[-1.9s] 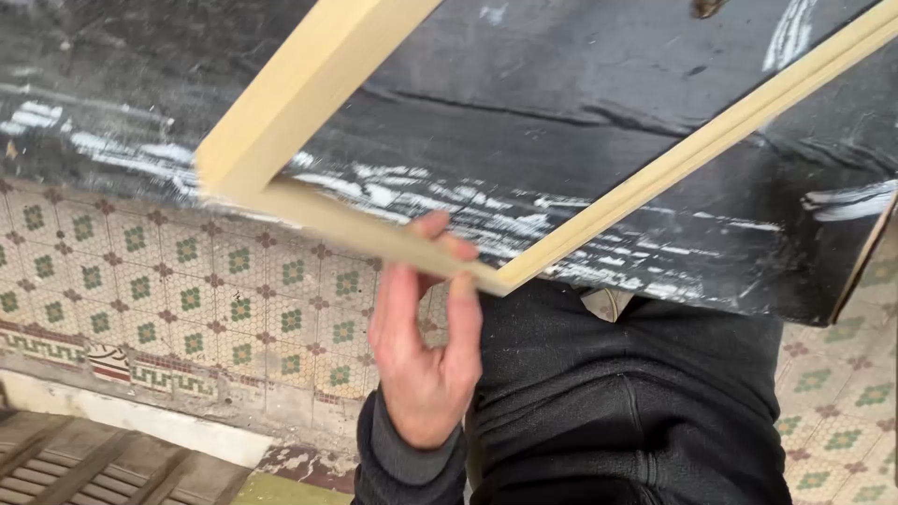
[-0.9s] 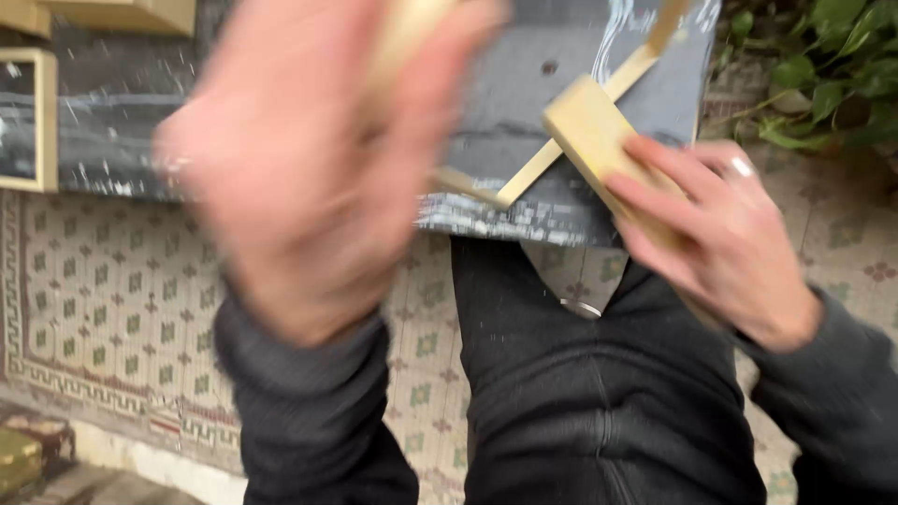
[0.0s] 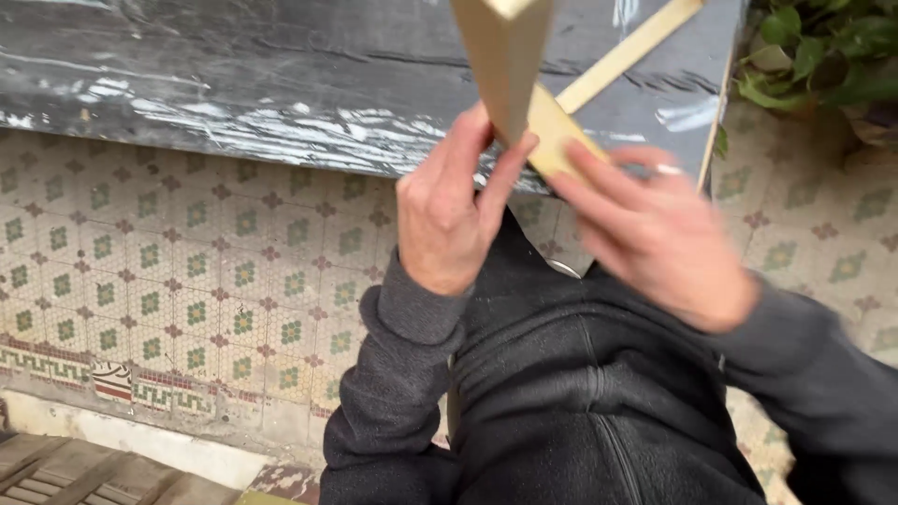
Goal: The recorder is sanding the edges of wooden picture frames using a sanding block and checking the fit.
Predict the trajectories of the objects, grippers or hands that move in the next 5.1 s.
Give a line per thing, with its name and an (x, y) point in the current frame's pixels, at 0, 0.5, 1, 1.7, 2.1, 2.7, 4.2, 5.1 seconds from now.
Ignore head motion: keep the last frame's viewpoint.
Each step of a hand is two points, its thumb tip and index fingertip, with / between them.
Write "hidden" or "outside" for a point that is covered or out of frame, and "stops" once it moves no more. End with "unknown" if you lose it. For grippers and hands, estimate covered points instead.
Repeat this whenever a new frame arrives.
large light wooden picture frame: (540, 56) (524, 72) (496, 55) (489, 65) (473, 61) (462, 58) (424, 61) (413, 64)
wooden sanding block: (603, 182) (671, 103) (631, 174) (687, 155) (725, 102) (722, 139) (641, 104) (690, 75)
left hand: (528, 137)/(499, 104) (522, 145)/(502, 116) (515, 142)/(502, 113) (524, 146)/(511, 117) (516, 148)/(507, 122) (516, 148)/(504, 119) (515, 145)/(503, 124) (507, 147)/(496, 126)
right hand: (587, 228)/(556, 176) (653, 133)/(634, 72) (615, 225)/(579, 164) (632, 163)/(608, 98) (696, 135)/(658, 68) (692, 154)/(640, 111) (623, 138)/(587, 92) (665, 107)/(621, 45)

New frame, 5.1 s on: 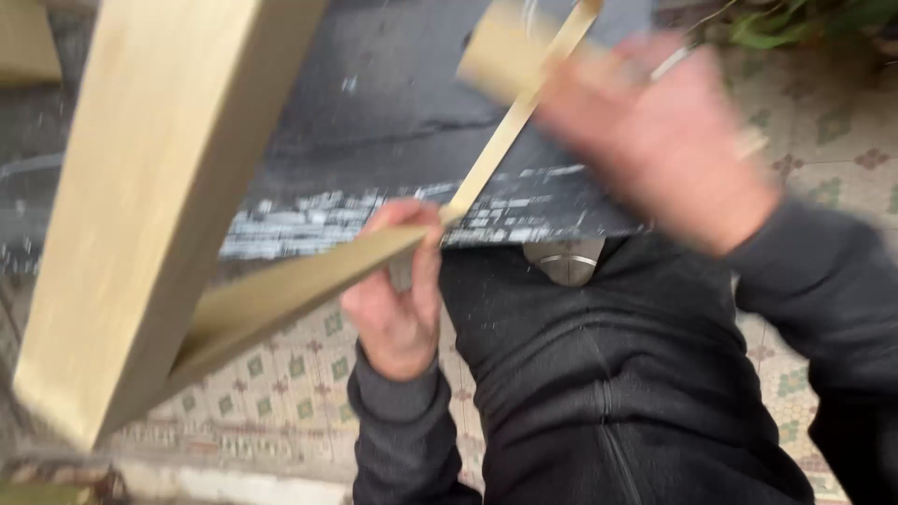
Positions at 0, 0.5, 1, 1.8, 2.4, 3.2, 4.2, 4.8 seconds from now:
large light wooden picture frame: (316, 182) (327, 180) (316, 174) (319, 152) (278, 124) (343, 107) (328, 120) (304, 134)
wooden sanding block: (610, 98) (647, 142) (584, 129) (628, 128) (647, 126) (631, 128) (682, 75) (664, 71)
left hand: (432, 226)/(414, 212) (432, 233)/(414, 215) (427, 234)/(406, 214) (420, 231)/(399, 208) (402, 221)/(385, 199) (357, 190)/(347, 171) (357, 190)/(347, 174) (359, 181)/(347, 168)
right hand: (598, 130)/(528, 89) (647, 174)/(581, 153) (570, 156)/(518, 133) (607, 172)/(554, 135) (611, 163)/(566, 131) (633, 165)/(562, 133) (640, 131)/(606, 73) (636, 119)/(591, 68)

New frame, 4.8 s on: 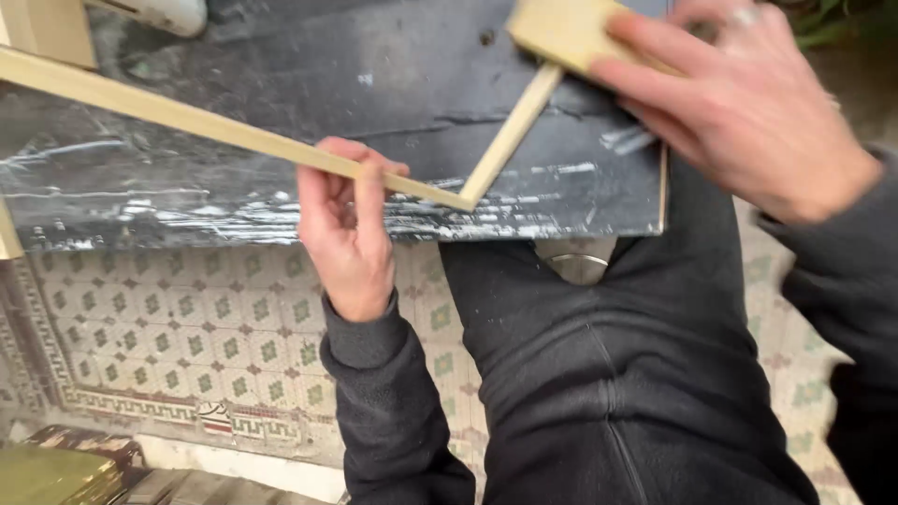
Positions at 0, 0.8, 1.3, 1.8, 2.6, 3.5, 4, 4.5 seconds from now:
large light wooden picture frame: (323, 119) (390, 142) (424, 168) (428, 173) (416, 200) (425, 189) (412, 163) (384, 108)
wooden sanding block: (666, 63) (560, 162) (597, 156) (527, 207) (537, 210) (539, 197) (508, 199) (539, 200)
left hand: (371, 165)/(361, 153) (375, 165)/(364, 153) (390, 163)/(374, 152) (387, 167)/(368, 144) (376, 181)/(364, 156) (385, 174)/(369, 151) (378, 163)/(358, 143) (376, 161)/(352, 141)
right hand: (640, 111)/(595, 60) (563, 206)/(505, 169) (598, 199)/(559, 162) (536, 231)/(498, 204) (539, 220)/(519, 198) (537, 208)/(520, 186) (515, 226)/(485, 195) (539, 233)/(509, 193)

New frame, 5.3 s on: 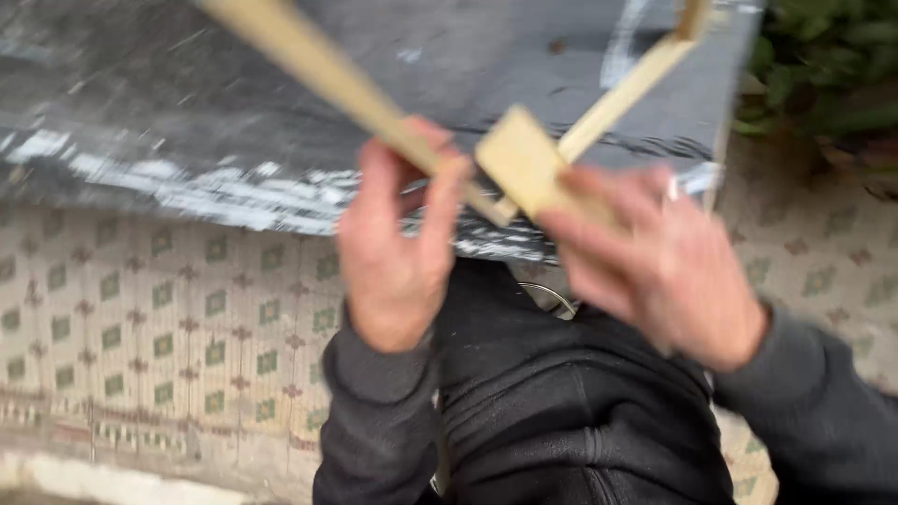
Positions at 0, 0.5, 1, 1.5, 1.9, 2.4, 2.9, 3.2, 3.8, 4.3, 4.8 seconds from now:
large light wooden picture frame: (470, 98) (464, 109) (437, 68) (695, 71) (612, 198) (557, 178) (569, 190) (574, 194) (573, 205) (562, 207) (561, 203)
wooden sanding block: (582, 217) (721, 256) (839, 289) (766, 243) (594, 189) (637, 162) (565, 219) (558, 224) (564, 225) (599, 240) (554, 233)
left hand: (453, 160)/(433, 134) (452, 210)/(438, 176) (518, 231)/(505, 191) (585, 184)/(564, 58) (593, 241)/(539, 136) (495, 248)/(461, 205) (491, 255)/(462, 215) (496, 254)/(465, 214) (498, 256)/(469, 216) (492, 268)/(456, 232) (489, 263)/(459, 226)

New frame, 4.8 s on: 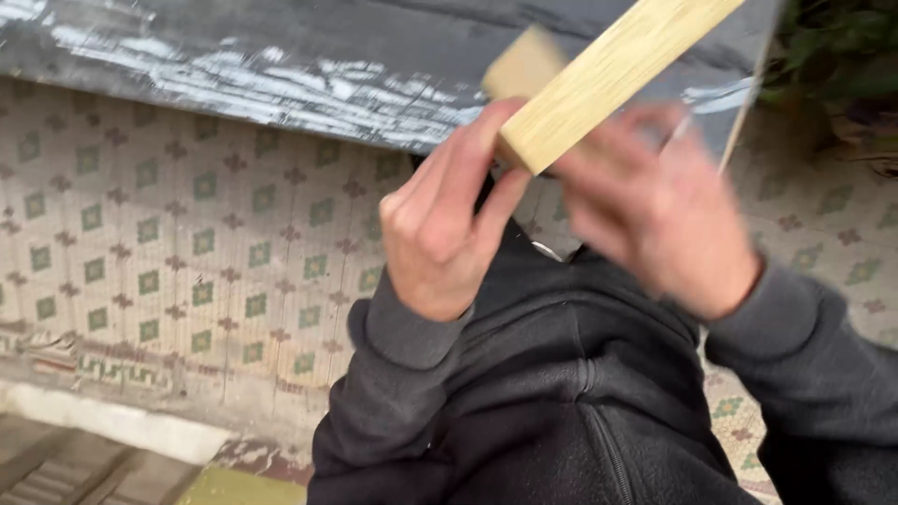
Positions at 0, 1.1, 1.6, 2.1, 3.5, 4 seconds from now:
large light wooden picture frame: (617, 77) (613, 59) (601, 57) (585, 60) (555, 50) (552, 56)
wooden sanding block: (589, 140) (620, 156) (705, 66) (660, 112) (790, 17) outside
left hand: (528, 156)/(507, 100) (521, 152)/(498, 91) (523, 154)/(496, 105) (511, 158)/(497, 124) (461, 188)/(431, 145) (456, 186)/(431, 150)
right hand: (588, 200)/(564, 146) (611, 214)/(580, 156) (658, 137)/(634, 64) (645, 179)/(626, 103) (760, 80)/outside (814, 9)/outside

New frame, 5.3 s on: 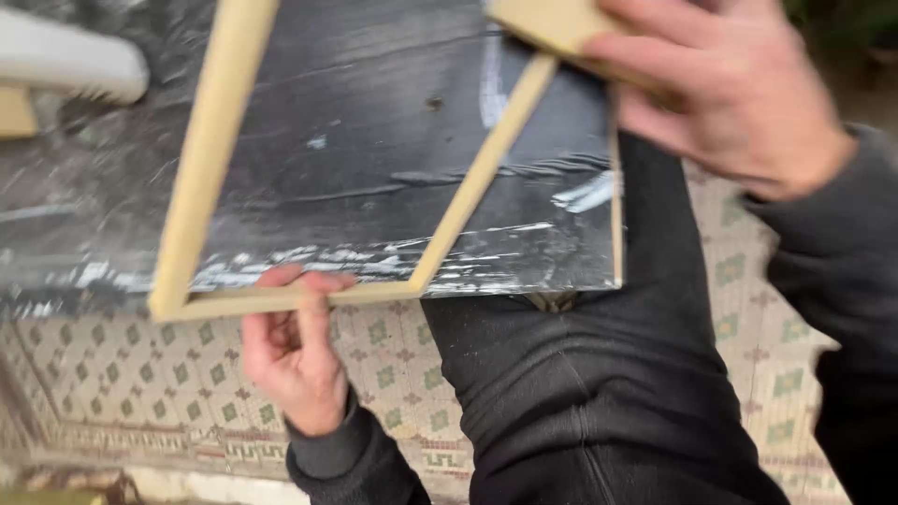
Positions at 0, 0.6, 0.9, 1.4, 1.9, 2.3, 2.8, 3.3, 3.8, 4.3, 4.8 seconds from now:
large light wooden picture frame: (344, 161) (341, 149) (337, 144) (349, 136) (348, 153) (344, 148) (335, 181) (333, 189) (325, 208) (334, 253) (349, 289)
wooden sanding block: (638, 49) (647, 20) (648, 17) (639, 72) (616, 59) (589, 132) (617, 79) (528, 157) (503, 275) (529, 229) (479, 252)
right hand: (618, 110)/(577, 60) (624, 83)/(573, 33) (621, 89)/(581, 42) (614, 116)/(577, 77) (602, 120)/(562, 74) (589, 174)/(546, 129) (601, 148)/(564, 89) (527, 207)/(488, 172) (517, 293)/(462, 260) (533, 282)/(478, 244) (503, 270)/(454, 244)

